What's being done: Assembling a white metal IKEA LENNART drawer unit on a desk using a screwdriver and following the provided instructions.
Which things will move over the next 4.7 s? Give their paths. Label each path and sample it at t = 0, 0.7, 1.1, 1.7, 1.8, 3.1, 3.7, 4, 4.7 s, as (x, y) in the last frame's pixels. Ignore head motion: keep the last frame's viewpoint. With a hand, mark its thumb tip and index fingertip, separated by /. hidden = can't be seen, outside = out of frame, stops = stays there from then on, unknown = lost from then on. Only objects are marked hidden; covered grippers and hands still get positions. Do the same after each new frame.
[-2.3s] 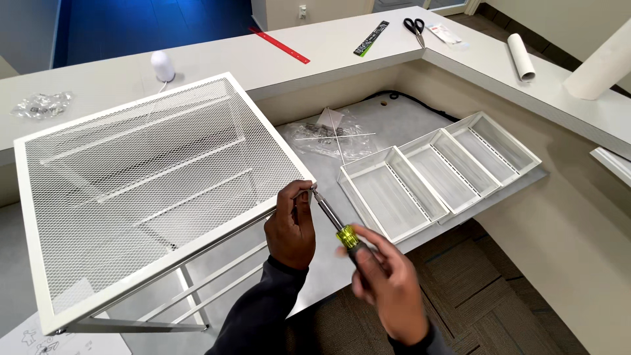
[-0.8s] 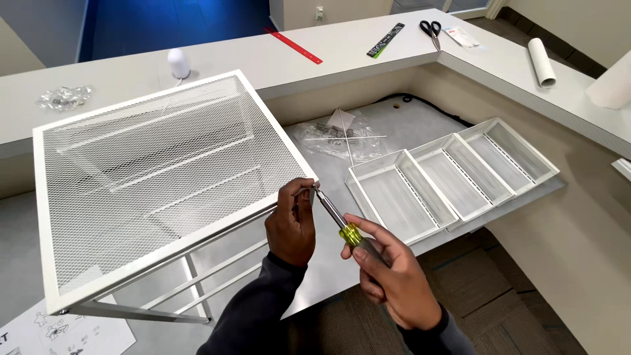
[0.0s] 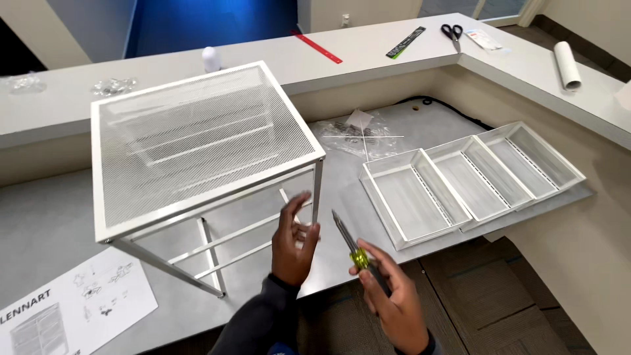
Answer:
black and yellow-green screwdriver: (360, 258) (338, 309) (332, 303) (317, 295) (307, 303) (286, 271) (320, 201) (315, 171) (308, 133)
white metal frame with mesh top: (209, 182) (209, 182) (215, 184) (274, 195) (270, 199) (228, 186) (216, 141) (207, 176) (241, 183)
left hand: (316, 226)/(306, 200) (195, 298)/(196, 294) (158, 265)/(191, 258) (186, 244)/(187, 237) (155, 222)/(156, 212) (158, 207)/(178, 222) (133, 145)/(160, 166) (133, 156)/(159, 168) (169, 179)/(181, 187)
right hand: (364, 273)/(363, 241) (341, 320)/(338, 294) (335, 313)/(331, 303) (309, 293)/(317, 298) (300, 296)/(306, 299) (297, 264)/(294, 266) (334, 183)/(338, 195) (325, 157)/(331, 167) (310, 132)/(316, 141)

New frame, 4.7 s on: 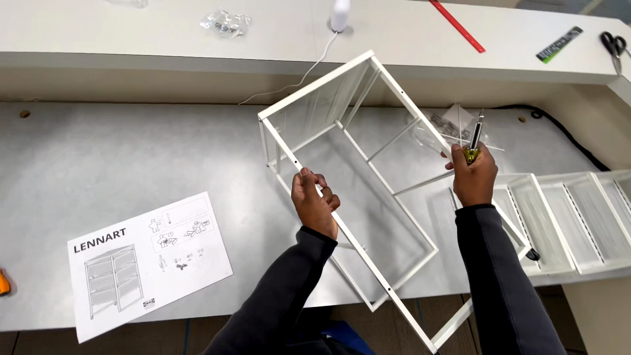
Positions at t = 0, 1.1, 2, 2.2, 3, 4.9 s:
black and yellow-green screwdriver: (471, 153) (428, 124) (246, 260) (247, 252) stops
white metal frame with mesh top: (380, 192) (365, 175) stops
white X-shaped cross brace: (460, 138) (460, 138) (460, 138) (460, 138) (460, 138) (507, 128)
left hand: (302, 168)/(313, 181) (297, 165)/(302, 174) (254, 260)/(247, 252) (251, 257)/(245, 245) (301, 227)/(286, 213) (291, 227)/(281, 219)
right hand: (455, 144)/(458, 155) (417, 119)/(416, 126) (291, 303)/(291, 298) (331, 321)/(331, 310) (476, 235)/(467, 241) (509, 167)/(500, 160)

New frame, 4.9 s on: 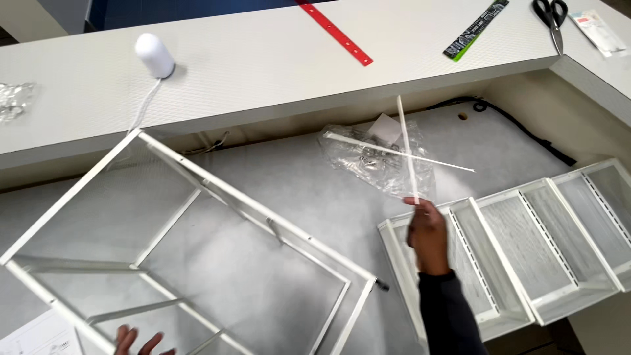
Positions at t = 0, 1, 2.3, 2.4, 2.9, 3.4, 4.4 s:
white X-shaped cross brace: (409, 156) (201, 265) (213, 243) (213, 242) (223, 236) (242, 224) (191, 257)
left hand: (142, 348)/(135, 334) outside/(96, 348) outside outside outside (144, 350)/(150, 340) outside
right hand: (416, 211)/(405, 201) (248, 340)/(243, 327) (283, 228)/(284, 231) (281, 226)/(281, 227) (288, 221)/(288, 222) (286, 223)/(281, 221) outside

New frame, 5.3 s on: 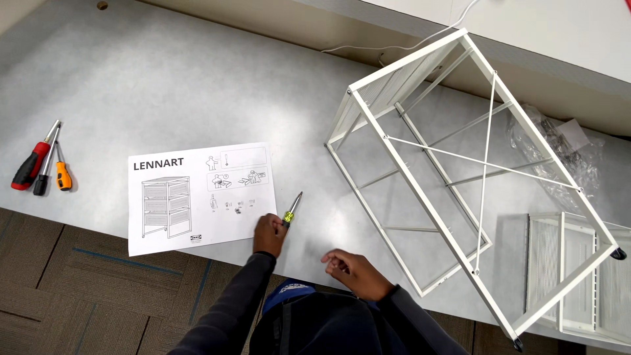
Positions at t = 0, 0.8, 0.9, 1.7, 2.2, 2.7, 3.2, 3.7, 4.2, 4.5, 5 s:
black and yellow-green screwdriver: (288, 217) (317, 219) (330, 233) (552, 306) (547, 301) (547, 301) (557, 316) (612, 305) (590, 305) (585, 298) (579, 305)
white X-shaped cross brace: (485, 164) (485, 164) (485, 164) (485, 164) (485, 164) (503, 174) (528, 179) stops
left hand: (277, 226)/(280, 224) (298, 242)/(301, 241) (295, 235)/(297, 234) (438, 276)/(443, 279) (462, 272)/(466, 274) (462, 270)/(465, 270) (464, 272)/(468, 271) (467, 274)/(474, 270) (467, 272)/(478, 268) (462, 272)/(469, 262) (461, 273)/(464, 264)
right hand: (327, 268)/(322, 265) (326, 239)/(331, 237) (346, 250)/(346, 247) (510, 280)/(515, 271) (493, 286)/(492, 278) (495, 287)/(488, 276) (521, 278)/(499, 268) (628, 295)/(594, 269) (562, 301)/(550, 273) (611, 301)/(587, 274) (589, 304)/(570, 279)

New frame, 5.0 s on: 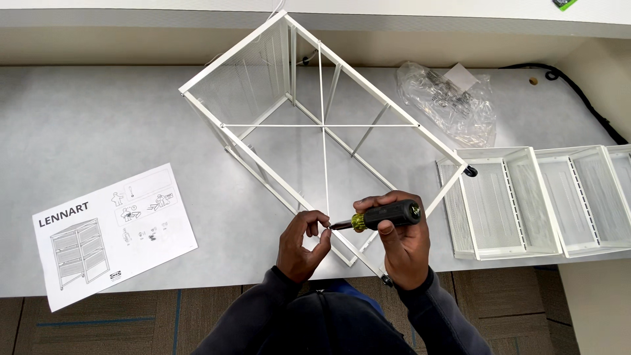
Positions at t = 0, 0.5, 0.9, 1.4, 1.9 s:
black and yellow-green screwdriver: (359, 222) (346, 215) stops
left hand: (328, 229)/(325, 220) (329, 227)/(331, 214) (328, 226)/(329, 215) (329, 226)/(332, 217) (330, 225)/(337, 214)
right hand: (389, 220)/(385, 203) (351, 210)/(354, 188) (333, 212)/(339, 187) (332, 213)/(338, 187) (348, 203)/(351, 182)

